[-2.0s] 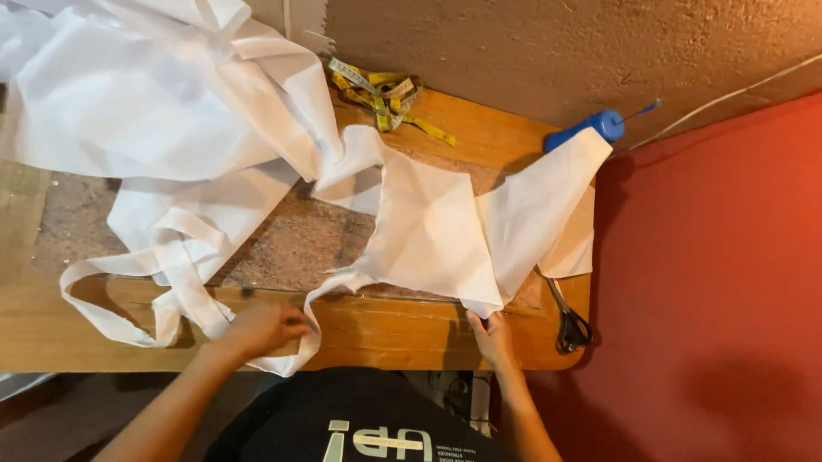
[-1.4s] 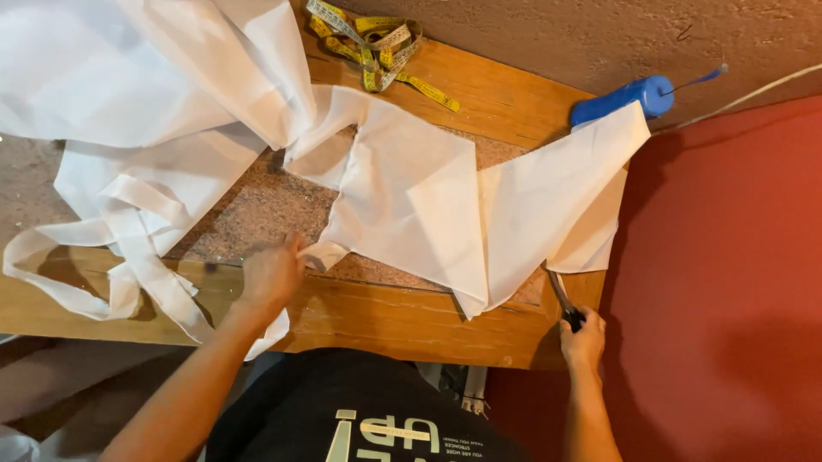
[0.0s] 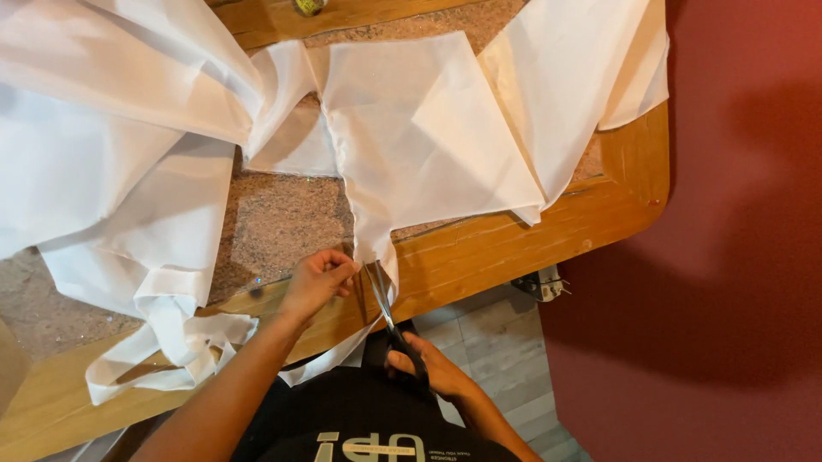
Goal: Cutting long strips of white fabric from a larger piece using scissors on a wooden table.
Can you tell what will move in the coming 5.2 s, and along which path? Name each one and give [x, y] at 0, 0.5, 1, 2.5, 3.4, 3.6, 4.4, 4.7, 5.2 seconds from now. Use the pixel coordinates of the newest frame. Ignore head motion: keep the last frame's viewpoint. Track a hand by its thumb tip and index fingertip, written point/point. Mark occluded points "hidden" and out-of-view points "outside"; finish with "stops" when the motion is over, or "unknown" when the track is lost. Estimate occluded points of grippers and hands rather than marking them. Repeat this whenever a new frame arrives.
black-handled scissors: [392, 327] [394, 331] [368, 307] [365, 295] [365, 292] [365, 292] [365, 277] [367, 263] [365, 242]
large white fabric piece: [408, 128] [411, 133] [414, 137] [413, 138] [409, 141] [410, 141] [412, 144] stops
left hand: [357, 266]/[353, 269] [346, 263]/[345, 261] [349, 265]/[351, 265] [349, 271]/[353, 269] [350, 275]/[354, 271] [349, 275]/[354, 272] [346, 279]/[349, 273] stops
right hand: [388, 354]/[390, 363] [403, 368]/[405, 375] [356, 336]/[358, 348] [353, 326]/[360, 334] [354, 322]/[359, 336] [353, 323]/[359, 335] [346, 301]/[357, 319] [352, 287]/[360, 305] [354, 271]/[351, 283]

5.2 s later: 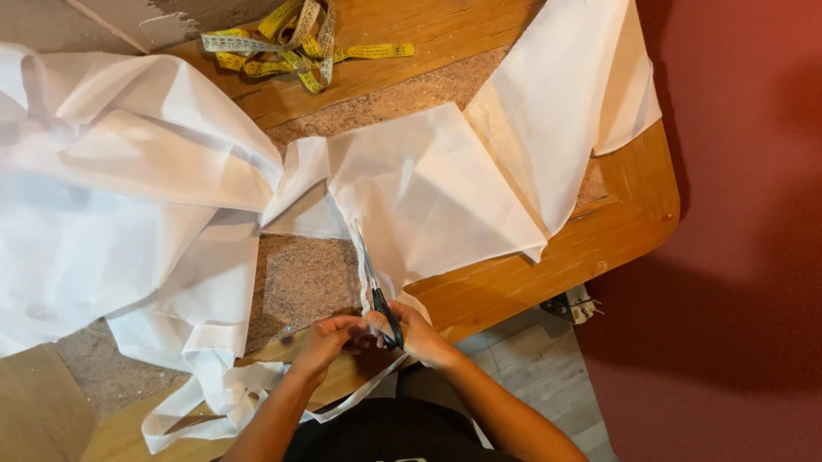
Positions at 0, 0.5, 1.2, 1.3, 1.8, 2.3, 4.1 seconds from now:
black-handled scissors: [375, 287] [370, 266] [362, 238] [361, 237] [353, 217] [347, 201] [438, 211]
large white fabric piece: [414, 195] [415, 196] [414, 193] [414, 192] [392, 192] stops
short thin white fabric scrap: [361, 276] [359, 277] [351, 265] [351, 267] [349, 272] [348, 269] outside
right hand: [368, 315]/[367, 326] [361, 294]/[368, 306] [353, 264]/[367, 279] [353, 264]/[365, 278] [342, 239]/[362, 257] [334, 223]/[356, 244] [448, 243]/[459, 225]

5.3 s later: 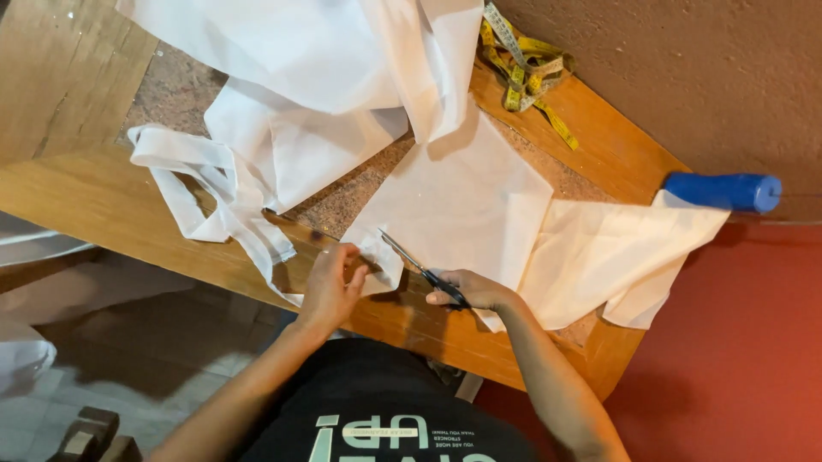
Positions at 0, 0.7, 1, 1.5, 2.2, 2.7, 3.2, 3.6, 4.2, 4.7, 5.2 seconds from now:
black-handled scissors: [425, 272] [416, 260] [418, 262] [413, 262] [407, 265] [395, 258] [395, 258] [394, 258] [455, 252] [528, 293] [557, 312]
large white fabric piece: [456, 205] [452, 212] [452, 210] [451, 212] [449, 213] [450, 210] [451, 210] [450, 211] [452, 205] [481, 222] [436, 217]
long white fabric strip: [231, 199] [231, 201] [235, 200] [233, 201] [233, 205] [233, 205] [234, 206] [233, 204] [233, 197] [244, 211] [268, 225]
left hand: [362, 272]/[357, 255] [360, 244]/[361, 245] [360, 239]/[363, 240] [359, 243]/[363, 245] [356, 248]/[360, 250] [355, 243]/[359, 247] [354, 246]/[359, 248] [354, 246]/[360, 247] [365, 222]/[368, 216] [465, 290]/[473, 283] [503, 304]/[510, 289]
right hand: [425, 302]/[438, 301] [420, 292]/[426, 290] [425, 293]/[428, 286] [419, 296]/[426, 284] [415, 301]/[426, 287] [400, 293]/[412, 279] [402, 294]/[413, 281] [403, 294]/[415, 282] [442, 299]/[451, 278] [458, 299]/[488, 299] [501, 306]/[518, 314]

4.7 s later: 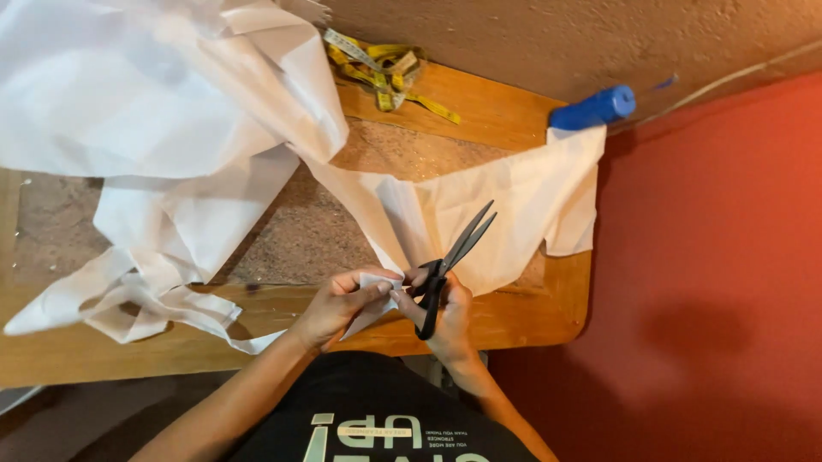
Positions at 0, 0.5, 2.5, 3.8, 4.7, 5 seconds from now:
black-handled scissors: [446, 264] [483, 270] [664, 116] [484, 164] [400, 291] [426, 280]
large white fabric piece: [398, 218] [367, 229] [530, 208] [366, 143] [365, 166] [362, 175]
long white fabric strip: [148, 295] [164, 300] [157, 244] stops
left hand: [393, 284]/[399, 275] [432, 282]/[434, 267] [11, 278]/[67, 211] [324, 323]/[330, 308] [363, 233]/[357, 229] [369, 276]/[364, 283]
right hand: [388, 294]/[414, 284] [433, 285]/[451, 285] [620, 151]/[636, 151] [451, 196]/[463, 186] [421, 267]/[421, 279] [415, 283]/[428, 277]

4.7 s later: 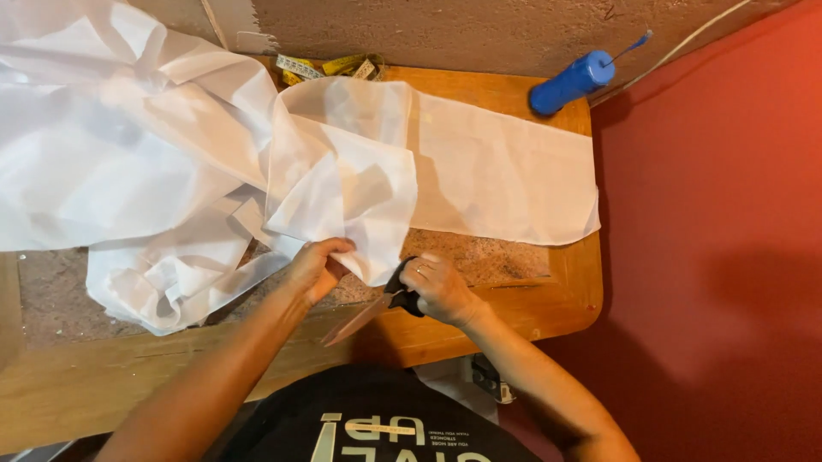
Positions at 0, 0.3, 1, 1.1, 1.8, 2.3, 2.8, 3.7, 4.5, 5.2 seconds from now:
black-handled scissors: [383, 302] [423, 279] [435, 357] [426, 365] [422, 351] [423, 353] [422, 353] [402, 351] [404, 344] [404, 342]
large white fabric piece: [337, 180] [339, 188] [332, 208] stops
left hand: [351, 245]/[346, 241] [361, 287]/[358, 294] [353, 330]/[361, 318] [340, 325]/[353, 305] [343, 317]/[361, 307] [355, 319]/[368, 312] [370, 308]/[386, 298] [370, 297]/[385, 295] stops
right hand: [401, 274]/[404, 286] [410, 287]/[423, 279] [416, 389]/[424, 390] [411, 398]/[419, 406] [398, 381]/[407, 392] [399, 382]/[407, 393] [398, 383]/[407, 393] [380, 381]/[389, 391] [382, 377]/[393, 386] [383, 379]/[397, 385]

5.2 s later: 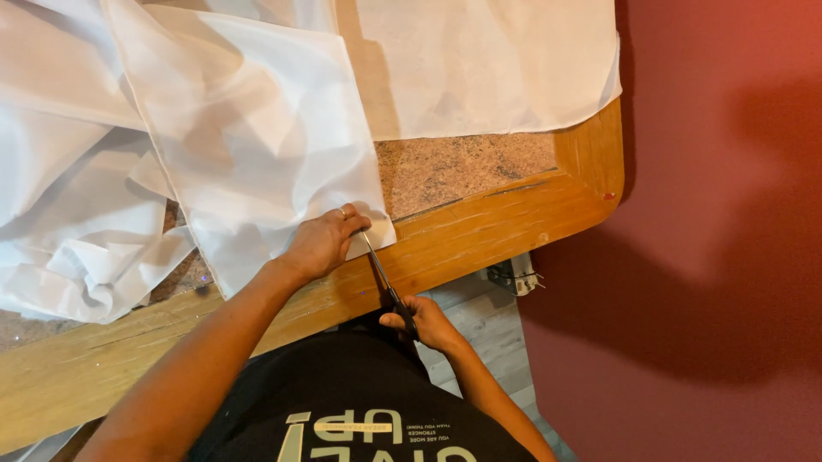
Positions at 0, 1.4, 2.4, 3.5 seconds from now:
black-handled scissors: [388, 287] [459, 203] [459, 237] [459, 237]
large white fabric piece: [257, 148] [257, 148] [267, 144] [235, 179]
left hand: [348, 239]/[367, 225] [303, 324]/[303, 312] [339, 231]/[340, 229] [209, 294]/[216, 348]
right hand: [379, 320]/[396, 323] [445, 238]/[453, 219] [349, 264]/[372, 224] [334, 298]/[360, 271]

